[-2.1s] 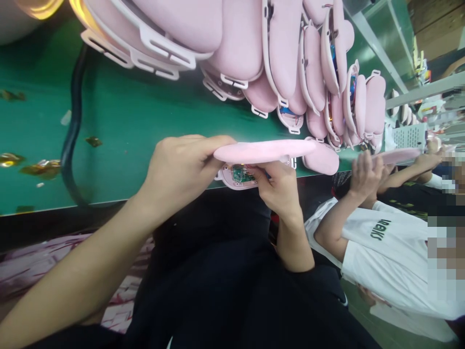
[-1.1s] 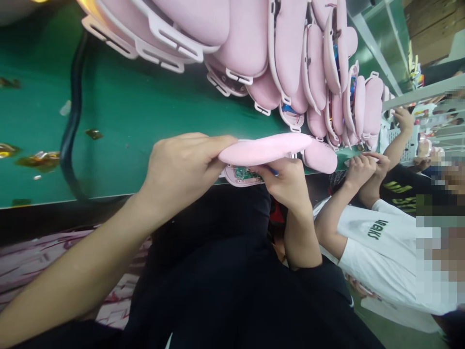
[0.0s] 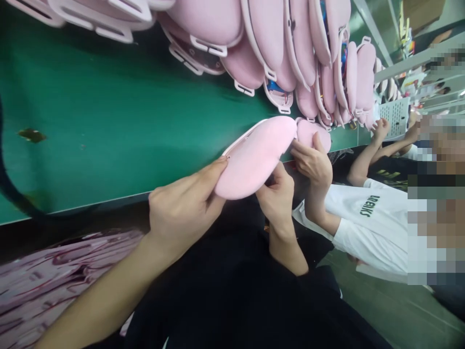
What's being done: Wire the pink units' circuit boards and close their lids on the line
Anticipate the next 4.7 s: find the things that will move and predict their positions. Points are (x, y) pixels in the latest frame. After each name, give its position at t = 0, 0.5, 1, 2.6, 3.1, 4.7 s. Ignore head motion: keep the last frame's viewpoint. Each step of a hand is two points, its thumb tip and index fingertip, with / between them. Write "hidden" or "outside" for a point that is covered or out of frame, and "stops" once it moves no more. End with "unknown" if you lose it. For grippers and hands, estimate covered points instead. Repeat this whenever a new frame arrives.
pink oval unit with padded lid: (256, 158) (242, 156) (230, 167) (281, 143) (288, 144) (315, 136)
pink oval unit with padded lid: hidden hidden (308, 6) (308, 6) (307, 30) outside
pink oval unit with padded lid: hidden hidden (329, 33) (329, 33) (332, 46) (330, 13)
left hand: (218, 177)/(230, 159) (217, 174)/(232, 157) (211, 176)/(245, 160) (309, 133)/(296, 118) (344, 16)/outside outside
right hand: (253, 173)/(254, 169) (252, 171)/(250, 170) (247, 175)/(242, 173) (320, 175)/(314, 184) outside/(370, 4) (348, 115)/(353, 100)

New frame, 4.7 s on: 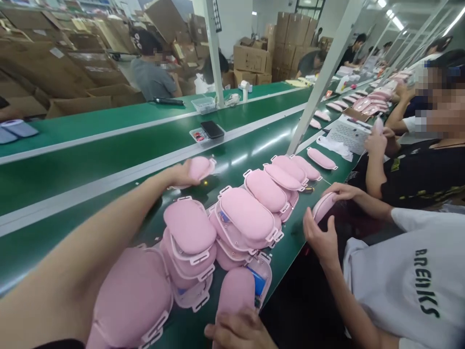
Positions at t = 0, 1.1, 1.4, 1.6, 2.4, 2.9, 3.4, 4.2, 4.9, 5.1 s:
pink oval unit with padded lid: (241, 294) (252, 296) (249, 300) stops
pink oval unit with padded lid: (199, 170) (143, 194) (14, 201) outside outside outside outside (178, 346) (187, 339) (187, 337)
left hand: (202, 177)/(198, 170) (149, 214)/(141, 206) outside outside outside outside outside outside outside outside
right hand: (237, 278)/(236, 257) outside/(230, 330) outside outside outside outside outside outside outside outside

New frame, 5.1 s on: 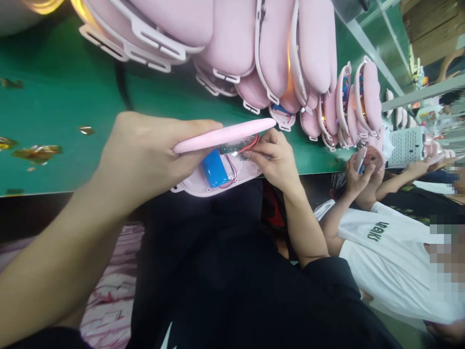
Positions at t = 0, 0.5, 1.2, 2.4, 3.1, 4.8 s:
pink oval unit with padded lid: (222, 153) (223, 155) (239, 167) (227, 160) (257, 175) (370, 163)
pink oval unit with padded lid: outside outside outside outside outside (174, 152)
left hand: (211, 133)/(216, 130) (212, 136)/(229, 135) (204, 151)/(222, 140) (194, 155)/(217, 140) (220, 202)/(251, 183) (210, 169)/(228, 128)
right hand: (244, 150)/(242, 151) (247, 161)/(242, 155) (263, 167)/(253, 173) (250, 150)/(240, 152) (262, 170)/(268, 146) (274, 187)/(278, 180)

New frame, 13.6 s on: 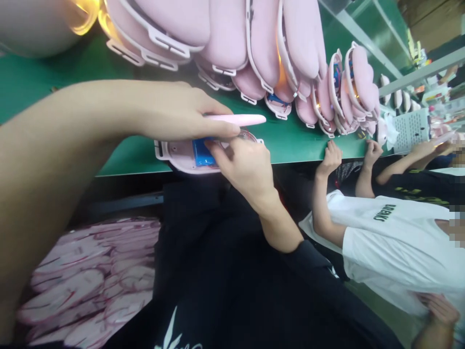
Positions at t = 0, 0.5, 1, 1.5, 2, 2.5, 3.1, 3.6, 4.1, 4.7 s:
pink oval unit with padded lid: (214, 143) (220, 146) (215, 146) (218, 144) (217, 145) (225, 146) (290, 139) (288, 134) stops
pink oval unit with padded lid: hidden hidden hidden hidden hidden hidden hidden outside (220, 90) (221, 140)
right hand: (204, 145)/(218, 149) (243, 147)/(232, 146) (244, 140)/(236, 141) (242, 142)/(235, 142) (243, 141)/(235, 143) (233, 164)/(235, 157) (253, 205)/(254, 208) unknown

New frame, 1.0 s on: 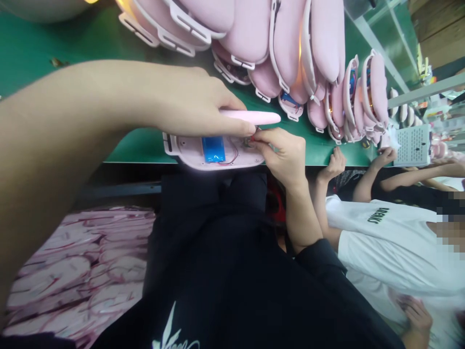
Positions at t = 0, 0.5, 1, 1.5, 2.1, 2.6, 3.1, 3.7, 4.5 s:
pink oval unit with padded lid: (222, 140) (225, 139) (224, 139) (233, 141) (300, 141) (298, 135) stops
pink oval unit with padded lid: hidden hidden hidden hidden hidden outside (240, 80) (234, 135) (209, 133)
left hand: (260, 128)/(237, 124) (260, 130)/(239, 124) (259, 130)/(238, 126) (258, 148)/(249, 132) (300, 150)/(320, 120) outside (228, 68)/(298, 6) (253, 130)/(251, 108) (184, 103)/(195, 103)
right hand: (254, 137)/(245, 137) (252, 138)/(244, 138) (252, 138)/(244, 139) (240, 161)/(242, 153) (256, 204)/(255, 207) unknown

